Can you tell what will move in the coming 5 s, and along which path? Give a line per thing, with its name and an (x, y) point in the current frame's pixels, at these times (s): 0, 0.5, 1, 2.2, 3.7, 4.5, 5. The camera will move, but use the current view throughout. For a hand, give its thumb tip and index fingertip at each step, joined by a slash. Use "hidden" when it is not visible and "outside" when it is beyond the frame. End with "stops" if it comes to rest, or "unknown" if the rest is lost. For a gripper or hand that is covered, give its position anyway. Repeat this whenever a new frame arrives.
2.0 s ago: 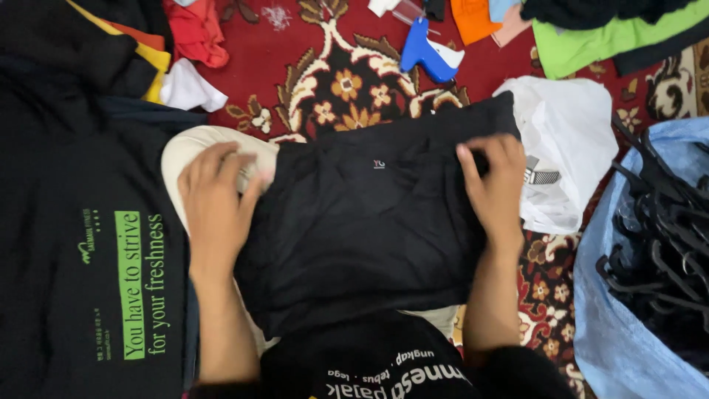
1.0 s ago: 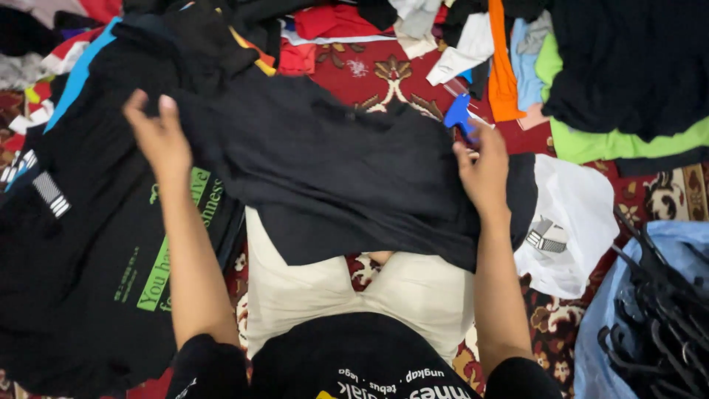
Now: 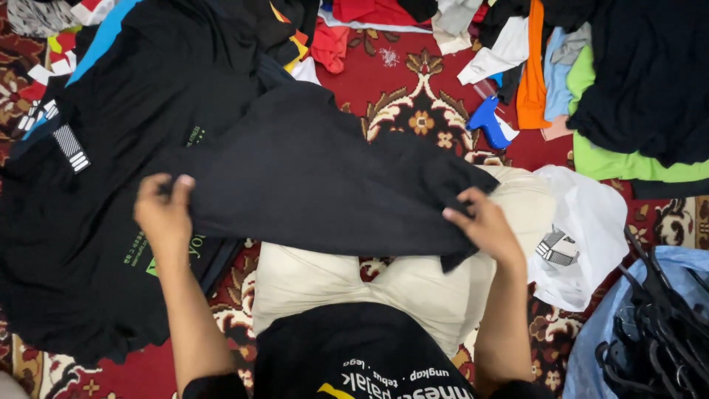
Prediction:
black V-neck T-shirt: (327, 188) (345, 187) (362, 152) (342, 183) (461, 58) (388, 208) (393, 212)
left hand: (187, 182)/(171, 180) (280, 102)/(285, 89) (283, 40)/(287, 37) (248, 182)/(235, 213) outside (276, 238)/(290, 231) (306, 192)/(282, 204)
right hand: (444, 215)/(457, 201) (428, 178)/(442, 179) (480, 153)/(477, 142) (406, 223)/(420, 246) (653, 42)/outside (510, 268)/(509, 260) (494, 221)/(502, 223)

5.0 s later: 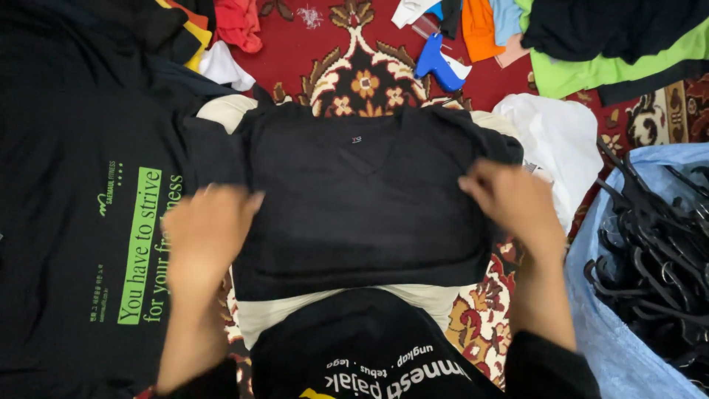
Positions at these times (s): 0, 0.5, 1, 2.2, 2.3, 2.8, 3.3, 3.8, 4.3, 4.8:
black V-neck T-shirt: (360, 199) (361, 208) (365, 203) (356, 211) (350, 212) (346, 205) (340, 204) (358, 221) (374, 209) (380, 213)
left hand: (260, 199)/(237, 215) (331, 123)/(316, 120) (333, 94)/(329, 99) (358, 114)/(353, 111) (363, 119)/(358, 114) (286, 137)/(267, 124) (228, 117)/(219, 115) (340, 138)/(343, 127) (342, 135)/(346, 136) (350, 137)/(343, 137)
right hand: (468, 187)/(476, 186) (402, 122)/(411, 117) (438, 73)/(430, 99) (348, 132)/(371, 73) (333, 152)/(349, 83) (385, 101)/(381, 103) (360, 111)/(362, 107) (399, 101)/(396, 94) (520, 114)/(515, 117) (506, 177)/(516, 181)

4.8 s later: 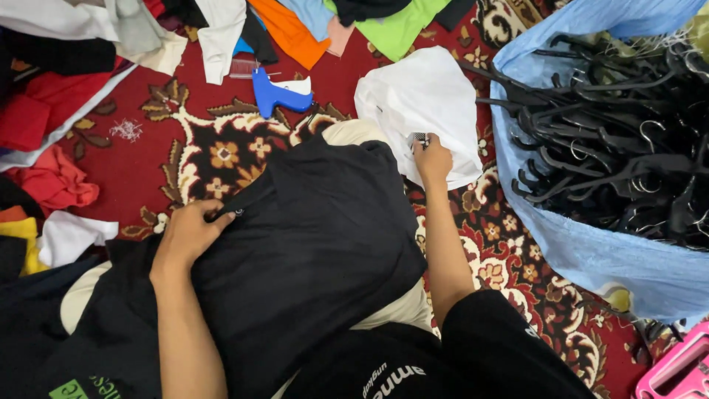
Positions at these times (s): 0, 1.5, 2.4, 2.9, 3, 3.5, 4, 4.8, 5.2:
black V-neck T-shirt: (305, 264) (275, 292) (273, 281) (271, 279) (272, 278) (276, 275) (269, 278) (264, 277) (248, 281)
black-and-white striped hang tag: (422, 141) (241, 225) (262, 167) (246, 159) (244, 155) (241, 159) (240, 183) (227, 189) (221, 183)
left hand: (229, 218)/(225, 219) (222, 206)/(227, 202) (176, 216)/(180, 205) (174, 212)/(179, 198) (172, 212)/(182, 196) (168, 219)/(191, 197) (175, 214)/(184, 187) (176, 229)/(170, 221) (109, 317)/(100, 310)
right hand: (416, 141)/(429, 136) (234, 206)/(229, 202) (264, 145)/(263, 141) (266, 143)/(267, 140) (264, 145)/(263, 135) (252, 162)/(258, 153) (234, 180)/(227, 176) (215, 178)/(218, 178) (213, 171)/(218, 172)

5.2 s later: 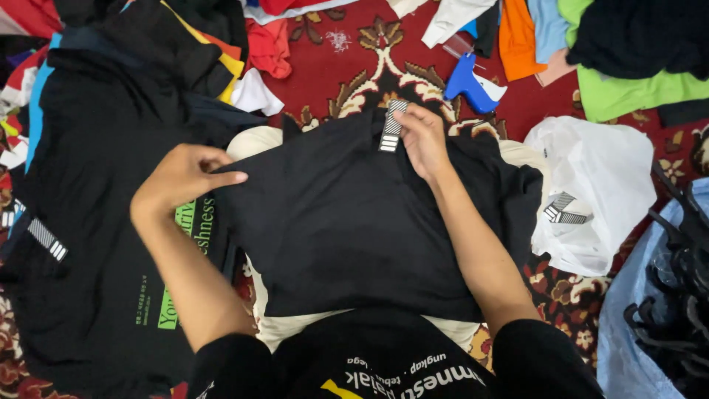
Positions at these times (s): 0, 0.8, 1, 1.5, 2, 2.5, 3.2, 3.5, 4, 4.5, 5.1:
black V-neck T-shirt: (360, 222) (349, 224) (350, 223) (365, 229) (368, 232) stops
black-and-white striped hang tag: (392, 126) (396, 123) (396, 123) (389, 127) (383, 146) (379, 148) (364, 159) (371, 159) (372, 164) (369, 155) (371, 154)
left hand: (241, 182)/(235, 173) (168, 174)/(173, 172) (174, 174)/(183, 175) (360, 137)/(347, 102) (349, 129)/(363, 110) (344, 127)/(360, 106) (352, 125)/(353, 104) (352, 126)/(351, 111) (351, 134)/(364, 131) (355, 145)/(370, 125) (355, 146)/(373, 127)
right hand: (392, 112)/(396, 116) (402, 109)/(406, 115) (401, 109)/(405, 114) (393, 112)/(393, 110) (374, 134)/(376, 136) (371, 140)/(375, 128) (363, 155)/(367, 145) (370, 152)/(373, 146) (363, 160)/(366, 153) (368, 147)/(369, 142) (366, 145)/(369, 135)

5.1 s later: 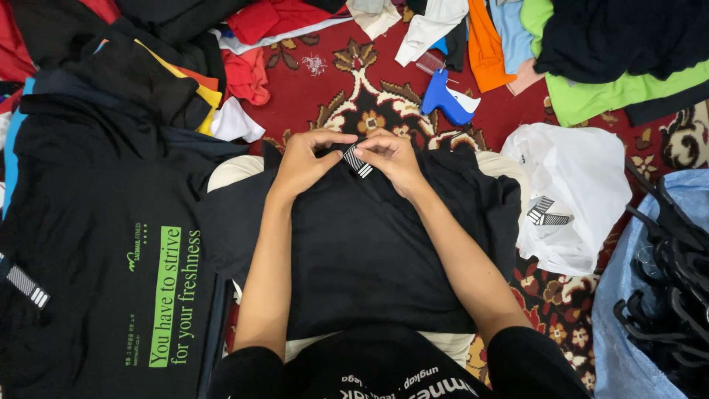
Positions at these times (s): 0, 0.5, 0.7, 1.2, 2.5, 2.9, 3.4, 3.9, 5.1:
blue tagging gun: (445, 96) (445, 96) (445, 96) (436, 91) (376, 160) (381, 158) (386, 158) (394, 157) (385, 162)
black-and-white striped hang tag: (358, 162) (359, 162) (360, 161) (346, 156) (346, 147) (347, 151) (353, 150) (361, 147) (347, 164)
left hand: (341, 155)/(357, 136) (350, 153)/(353, 133) (353, 151)/(354, 131) (336, 148)/(337, 132) (339, 139)/(337, 121) (333, 133)/(337, 121) (337, 140)/(334, 122) (332, 136)/(333, 124) (335, 146)/(331, 127)
right hand: (352, 153)/(354, 144) (355, 149)/(354, 144) (356, 148)/(357, 142) (421, 124)/(448, 76) (354, 159)/(360, 156) (366, 157)/(359, 165) (375, 157)/(362, 164) (386, 156)/(366, 164) (376, 159)/(361, 169)

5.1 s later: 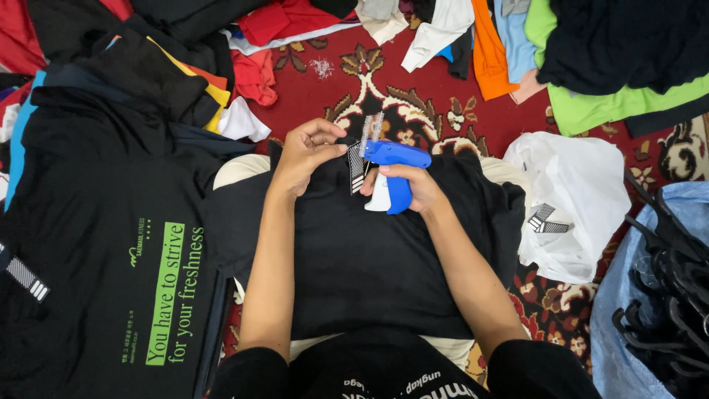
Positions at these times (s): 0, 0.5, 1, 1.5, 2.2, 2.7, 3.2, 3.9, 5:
blue tagging gun: (395, 167) (391, 171) (390, 174) (389, 177) (387, 174) (387, 175) (387, 180) stops
black-and-white striped hang tag: (356, 168) (358, 173) (365, 181) (363, 184) (361, 177) (357, 181) stops
left hand: (345, 150)/(341, 132) (346, 155)/(341, 136) (349, 161)/(347, 142) (352, 165)/(350, 147) (352, 159)/(345, 141) (353, 157)/(350, 144) (353, 165)/(350, 150) (358, 164)/(354, 149) (362, 165)/(359, 146)
right hand: (385, 165)/(370, 174) (388, 149)/(368, 169) (387, 150)/(371, 172) (385, 156)/(375, 179) (381, 158)/(371, 168) (381, 161)/(371, 175) (378, 166)/(368, 180) (395, 157)/(372, 172) (392, 155)/(366, 185)

